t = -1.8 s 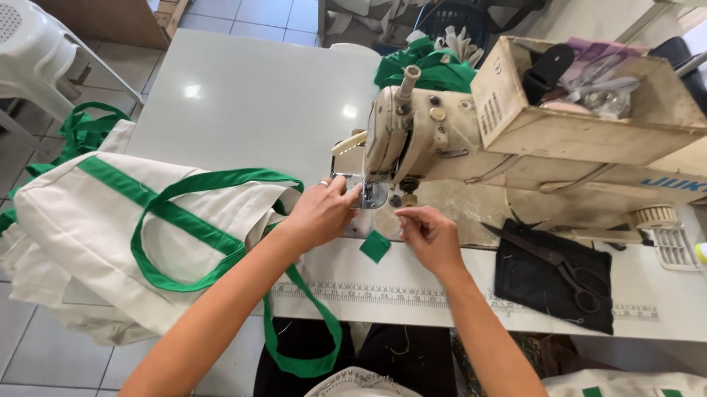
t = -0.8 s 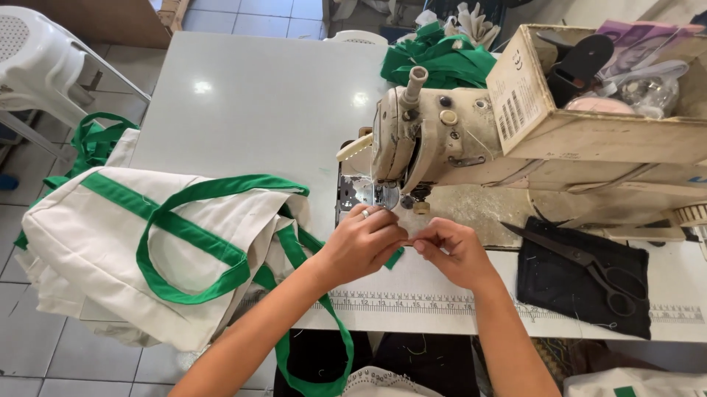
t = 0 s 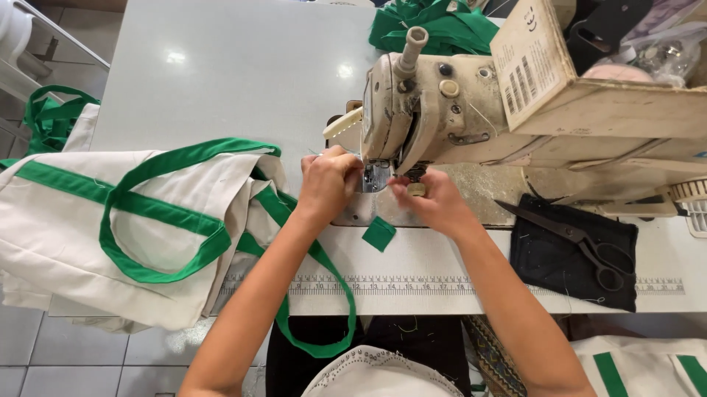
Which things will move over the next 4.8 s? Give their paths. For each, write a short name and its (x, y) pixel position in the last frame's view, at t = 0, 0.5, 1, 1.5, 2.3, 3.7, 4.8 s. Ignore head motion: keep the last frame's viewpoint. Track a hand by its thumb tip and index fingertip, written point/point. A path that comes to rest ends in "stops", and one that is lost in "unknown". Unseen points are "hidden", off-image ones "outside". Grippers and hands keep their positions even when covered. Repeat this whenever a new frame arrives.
right hand: (393, 188)/(403, 197) (411, 158)/(400, 176) (416, 163)/(397, 165) (422, 162)/(410, 161) (403, 170)/(409, 161) (383, 162)/(389, 154) (384, 167)/(397, 147)

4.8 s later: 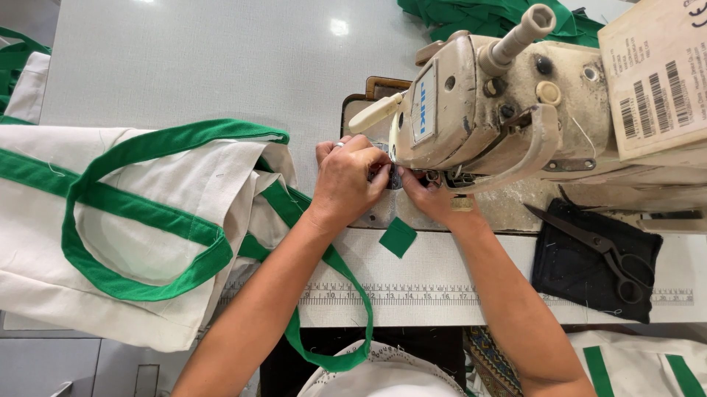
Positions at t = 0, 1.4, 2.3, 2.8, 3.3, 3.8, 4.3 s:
right hand: (405, 160)/(421, 137) (390, 156)/(411, 154) (414, 168)/(420, 178) (417, 170)/(415, 179) (425, 168)/(416, 173) (423, 163)/(413, 162) (413, 161)/(418, 157)

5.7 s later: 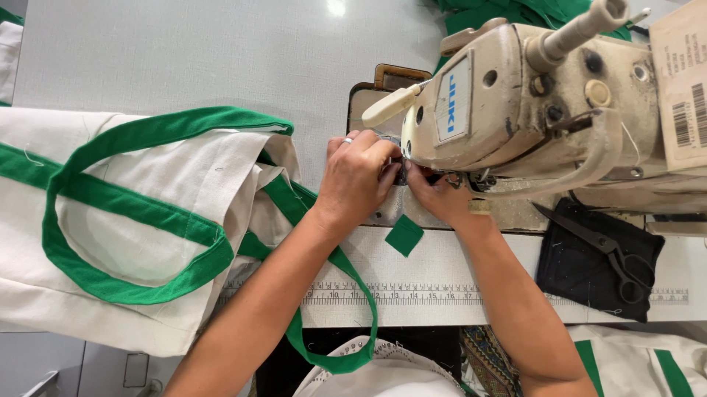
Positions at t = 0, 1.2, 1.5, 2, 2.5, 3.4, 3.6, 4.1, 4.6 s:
white tote bag with green straps: (105, 223) (105, 223) (105, 223) (109, 223) (143, 246) (180, 228) (165, 223) (134, 233) (144, 270)
small green fabric square: (404, 235) (404, 235) (404, 235) (413, 225) (418, 225) (429, 226) stops
left hand: (396, 167)/(396, 158) (375, 149)/(380, 120) (383, 149)/(369, 144) (266, 205)/(239, 165) (300, 278)/(325, 253) (269, 285)/(275, 283) (224, 297)/(241, 286) (314, 222)/(321, 218) (309, 218)/(325, 208)
right hand: (398, 165)/(422, 153) (416, 202)/(405, 187) (416, 241)/(410, 213) (426, 229)/(427, 215) (425, 212)/(428, 192) (393, 231)/(393, 233) (372, 249)/(376, 248) (363, 254)/(363, 248) (356, 240)/(361, 208)

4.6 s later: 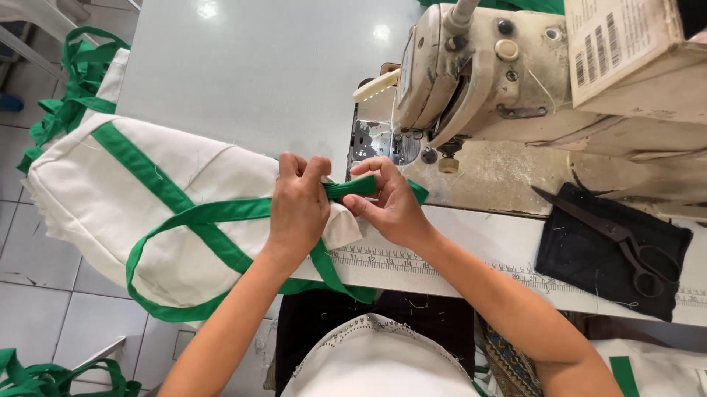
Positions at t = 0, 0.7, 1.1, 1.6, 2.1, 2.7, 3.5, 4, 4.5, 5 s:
white tote bag with green straps: (188, 215) (195, 204) (196, 201) (213, 188) stops
small green fabric square: (418, 193) (418, 193) (418, 193) (397, 177) (385, 175) stops
left hand: (313, 181)/(326, 172) (345, 190)/(347, 184) (354, 193)/(354, 192) (369, 183)/(369, 184) (372, 184)/(369, 182) (377, 184)/(378, 175) stops
right hand: (350, 200)/(356, 174) (360, 192)/(372, 172) (444, 172)/(440, 164) (406, 185)/(411, 171) (396, 187)/(395, 178) (386, 191)/(385, 178) (397, 181)/(393, 174) (392, 181)/(388, 176) stops

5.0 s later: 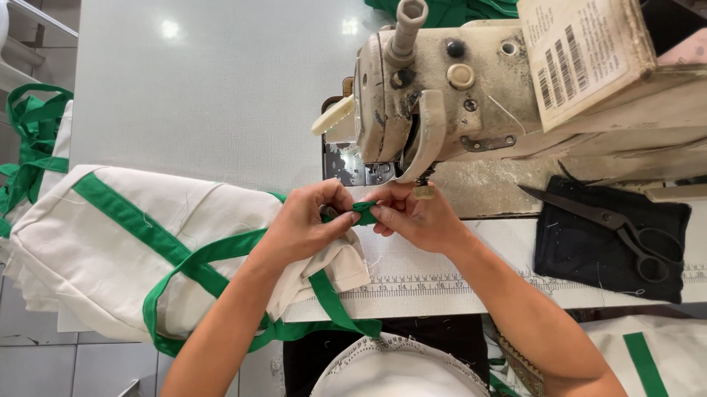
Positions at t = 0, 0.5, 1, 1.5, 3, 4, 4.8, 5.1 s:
white tote bag with green straps: (186, 249) (175, 250) (173, 254) (176, 256) (173, 262) (175, 273) (172, 275) (181, 272)
small green fabric square: (365, 213) (364, 210) (368, 213) (365, 214) (356, 216) (350, 230) (317, 253) (329, 248)
left hand: (354, 218)/(356, 213) (354, 220)/(359, 205) (356, 219)/(363, 211) (355, 217)/(361, 210) (349, 206)/(358, 208) (357, 210)/(356, 212) (328, 226)/(329, 225) (334, 221)/(335, 222)
right hand: (373, 212)/(364, 203) (377, 207)/(368, 197) (386, 205)/(379, 198) (391, 200)/(381, 198) (364, 224)/(364, 192) (366, 213)/(366, 211) (347, 224)/(347, 225) (357, 217)/(355, 215)

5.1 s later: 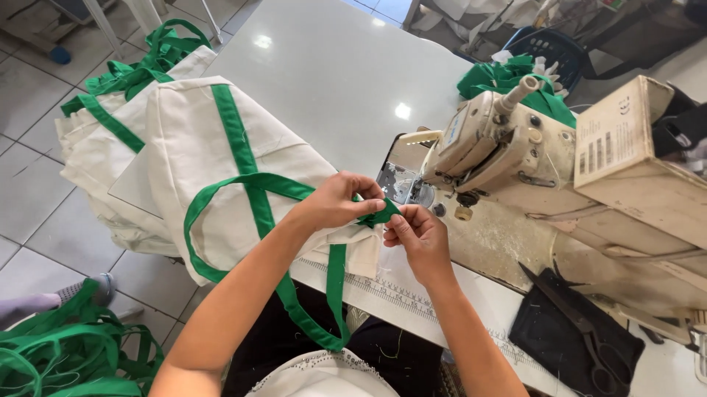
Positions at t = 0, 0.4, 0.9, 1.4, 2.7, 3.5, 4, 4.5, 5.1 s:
white tote bag with green straps: (252, 185) (251, 181) (253, 179) (253, 180) (282, 167) (284, 163) (241, 152) (229, 145) (230, 157)
small green fabric square: (387, 211) (404, 206) (408, 207) (409, 209) (402, 208) (277, 107) stops
left hand: (382, 207)/(381, 209) (384, 212)/(382, 212) (386, 215)/(385, 215) (388, 216)/(395, 204) (390, 222)/(399, 196) (385, 209)/(396, 191) (397, 216)/(398, 207) (278, 110)/(281, 116) (280, 120)/(276, 122)
right hand: (396, 216)/(392, 216) (419, 212)/(410, 208) (423, 209)/(413, 210) (424, 210)/(413, 214) (413, 216)/(404, 211) (412, 218)/(405, 219) (413, 217)/(401, 220) (415, 220)/(403, 221) (422, 218)/(408, 219)

